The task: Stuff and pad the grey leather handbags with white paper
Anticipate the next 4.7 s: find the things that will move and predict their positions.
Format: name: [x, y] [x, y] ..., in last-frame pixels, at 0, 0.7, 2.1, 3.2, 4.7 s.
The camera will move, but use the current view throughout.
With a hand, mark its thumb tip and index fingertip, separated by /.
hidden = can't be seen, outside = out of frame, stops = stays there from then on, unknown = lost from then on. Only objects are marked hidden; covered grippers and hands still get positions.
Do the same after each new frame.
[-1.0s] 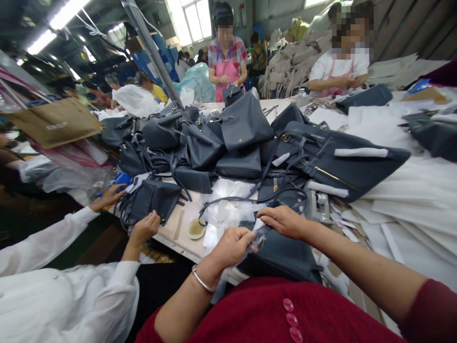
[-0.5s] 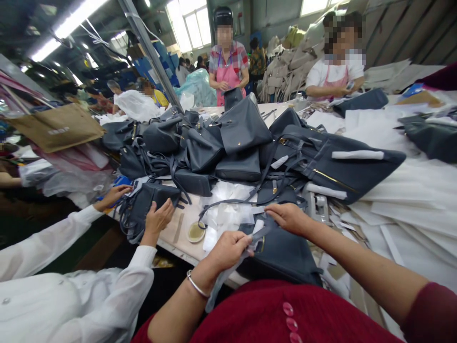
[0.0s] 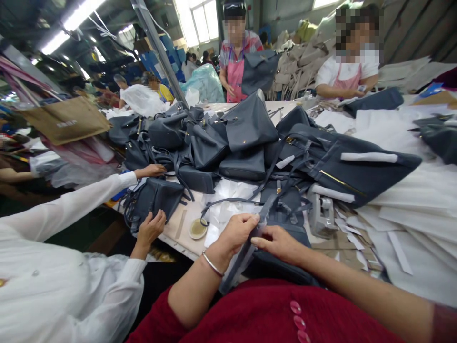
grey leather handbag with straps: [280, 255] [283, 254] [272, 257] [280, 254] [277, 242]
clear plastic strap sleeve: [244, 248] [266, 212] [275, 206] [271, 211] [258, 166]
left hand: [258, 215]/[258, 227] [258, 234]/[259, 244] [256, 235]/[259, 243] [256, 230]/[256, 242] [230, 187]/[229, 198]
right hand: [255, 234]/[265, 244] [274, 191]/[282, 205] [265, 211]/[272, 224] [272, 201]/[281, 216] [299, 207]/[300, 209]

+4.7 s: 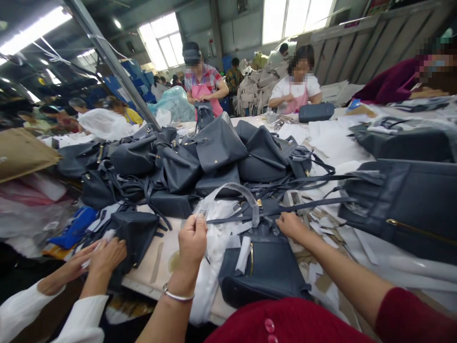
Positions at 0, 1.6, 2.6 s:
grey leather handbag with straps: [261, 267] [270, 288] [249, 285]
clear plastic strap sleeve: [230, 188] [235, 198] [235, 198]
left hand: [203, 217]/[204, 229] [233, 277]/[240, 264] unknown
right hand: [278, 220]/[279, 222] [241, 250]/[253, 263] [243, 260]/[256, 275]

